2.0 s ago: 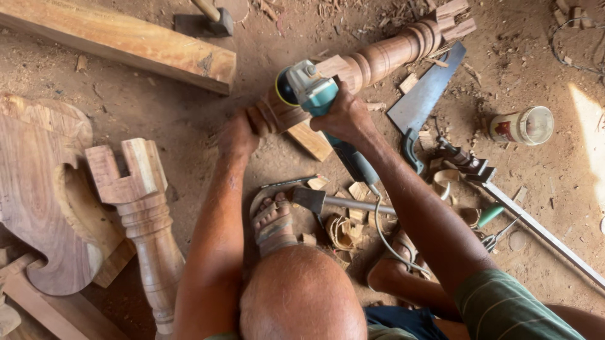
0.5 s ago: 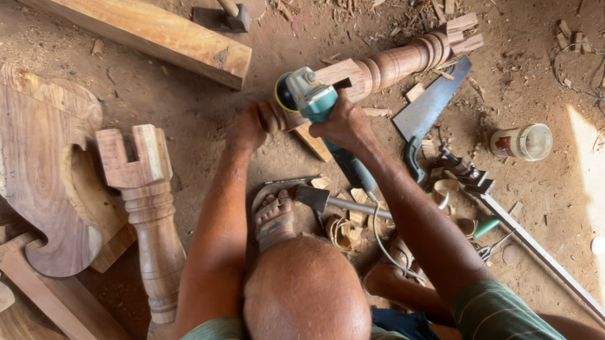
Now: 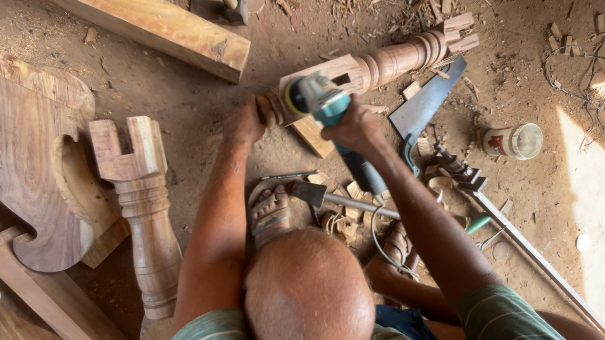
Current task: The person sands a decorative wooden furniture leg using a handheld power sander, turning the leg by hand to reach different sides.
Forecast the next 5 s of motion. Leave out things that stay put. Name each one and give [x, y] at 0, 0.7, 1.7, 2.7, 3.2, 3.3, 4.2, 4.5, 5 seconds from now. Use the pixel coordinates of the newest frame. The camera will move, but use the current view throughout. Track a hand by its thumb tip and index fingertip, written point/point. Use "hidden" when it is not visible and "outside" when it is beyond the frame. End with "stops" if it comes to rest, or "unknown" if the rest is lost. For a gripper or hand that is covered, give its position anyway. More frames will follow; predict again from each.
teal handheld power sander: [338, 123] [338, 133] [355, 138] [378, 127] [386, 106] [379, 103] [368, 94] [362, 99] [380, 94]
right hand: [329, 134]/[349, 106] [331, 145]/[346, 115] [344, 146]/[351, 123] [368, 138]/[388, 109] [371, 114]/[388, 92] [366, 113]/[387, 92] [358, 105]/[369, 85] [353, 107]/[372, 82] [365, 100]/[368, 85]

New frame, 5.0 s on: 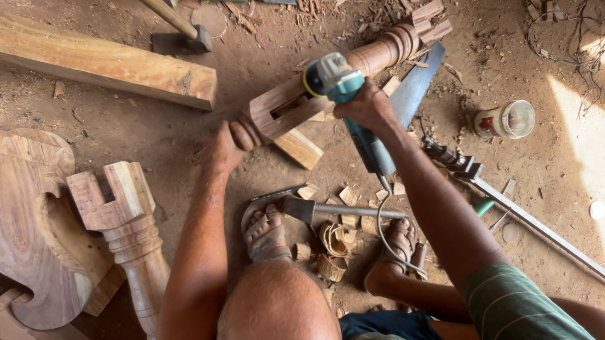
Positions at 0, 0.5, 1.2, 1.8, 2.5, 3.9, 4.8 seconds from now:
teal handheld power sander: [353, 102] [354, 98] [322, 116] [311, 122] [317, 119] [354, 116] [339, 142]
right hand: [338, 111]/[340, 95] [339, 106]/[353, 85] [313, 128]/[328, 100] [308, 137]/[323, 111] [304, 133]/[322, 102] [341, 126]/[345, 105] [328, 154]/[337, 124]

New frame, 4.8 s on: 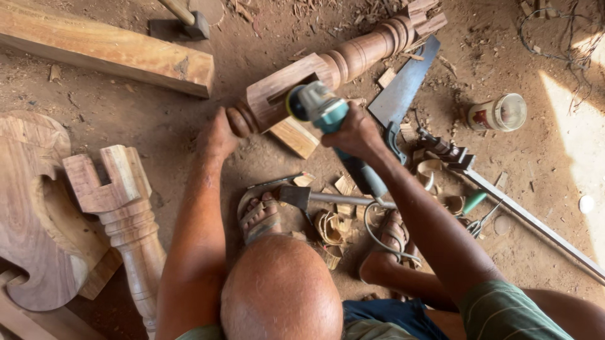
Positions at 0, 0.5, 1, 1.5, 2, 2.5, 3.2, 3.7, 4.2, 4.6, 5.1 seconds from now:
teal handheld power sander: [338, 129] [320, 138] [329, 136] [360, 121] [362, 112] [365, 112] [360, 102] [346, 89] [344, 126] [355, 123] [313, 150]
left hand: [244, 135]/[228, 115] [233, 130]/[228, 116] [233, 128]/[229, 119] [241, 129]/[230, 113] [241, 132]/[230, 113] [237, 133]/[227, 115] [235, 131]/[226, 117] [235, 136]/[224, 117] [239, 134]/[225, 116] [202, 179]/[188, 146] [203, 228]/[194, 205]
right hand: [327, 141]/[336, 112] [318, 150]/[330, 125] [325, 151]/[333, 122] [346, 127]/[348, 106] [348, 119]/[364, 92] [351, 121]/[358, 96] [345, 113]/[366, 88] [331, 97]/[350, 76] [331, 137]/[347, 111] [342, 139]/[350, 114] [301, 163]/[319, 128]

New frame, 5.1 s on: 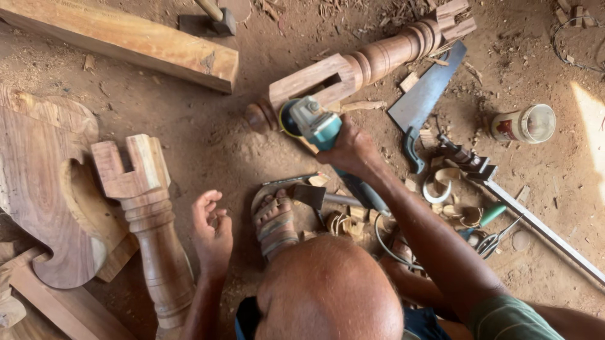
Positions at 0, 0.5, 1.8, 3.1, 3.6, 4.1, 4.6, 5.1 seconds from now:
teal handheld power sander: [333, 144] [317, 132] [425, 149] [418, 159] [350, 131] [365, 100] [359, 90] [363, 88]
turned wooden leg with mortise slot: [356, 70] [356, 70] [356, 70] [349, 65] [347, 60] stops
left hand: [223, 214]/[215, 192] [226, 219]/[222, 200] [307, 112]/[328, 87] [254, 116]/[271, 133] [246, 119]/[247, 124] stops
right hand: [321, 156]/[340, 122] [308, 145]/[325, 114] [413, 148]/[421, 131] [402, 160]/[417, 138] [341, 143]/[353, 110] [351, 113]/[366, 81] [345, 102]/[358, 72] [348, 99]/[352, 75]

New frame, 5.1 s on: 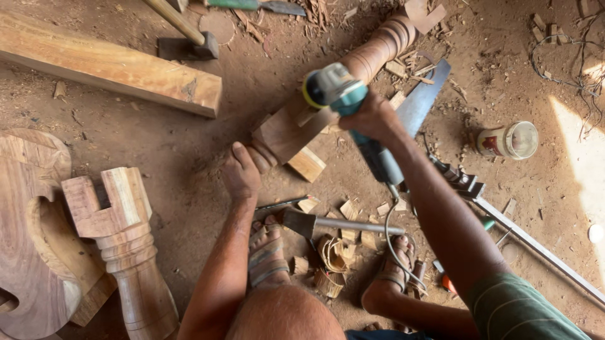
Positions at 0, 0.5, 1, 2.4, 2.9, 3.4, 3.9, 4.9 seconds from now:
teal handheld power sander: [355, 113] [349, 121] [336, 131] [337, 166] [355, 161] [366, 156] [350, 172] [365, 158]
left hand: [239, 143]/[240, 143] [238, 142]/[240, 144] [237, 145]/[242, 146] [340, 181]/[341, 184] [360, 159]/[347, 164] [372, 155]/[362, 152] [355, 169]/[351, 161] [372, 153]/[362, 151]
right hand: [341, 125]/[345, 100] [337, 130]/[340, 108] [327, 146]/[338, 114] [330, 175]/[347, 140] [340, 169]/[355, 140] [363, 132]/[351, 136] [347, 175]/[356, 148] [358, 160]/[369, 139]

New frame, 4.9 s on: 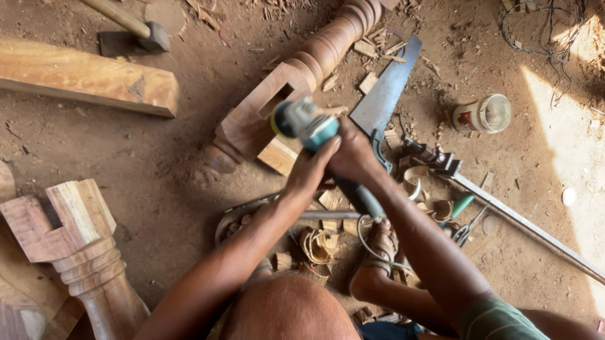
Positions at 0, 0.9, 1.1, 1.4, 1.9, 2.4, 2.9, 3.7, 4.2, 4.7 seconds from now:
teal handheld power sander: [329, 146] [334, 113] [331, 118] [329, 111] [293, 134] [327, 103] [310, 121] [310, 136] [322, 138] [321, 143]
left hand: [333, 142]/[326, 140] [336, 108]/[327, 112] [335, 106]/[329, 111] [334, 101]/[327, 111] [293, 131]/[287, 130] [330, 95]/[324, 105] [312, 114]/[311, 119] [307, 136]/[306, 139] [325, 133]/[323, 137] [322, 138]/[318, 142]
right hand: [321, 150]/[332, 126] [325, 117]/[338, 93] [320, 117]/[327, 95] [313, 114]/[327, 93] [288, 138]/[307, 108] [312, 103]/[326, 84] [299, 118]/[313, 99] [302, 143]/[316, 124] [310, 141]/[324, 115] [316, 145]/[325, 124]

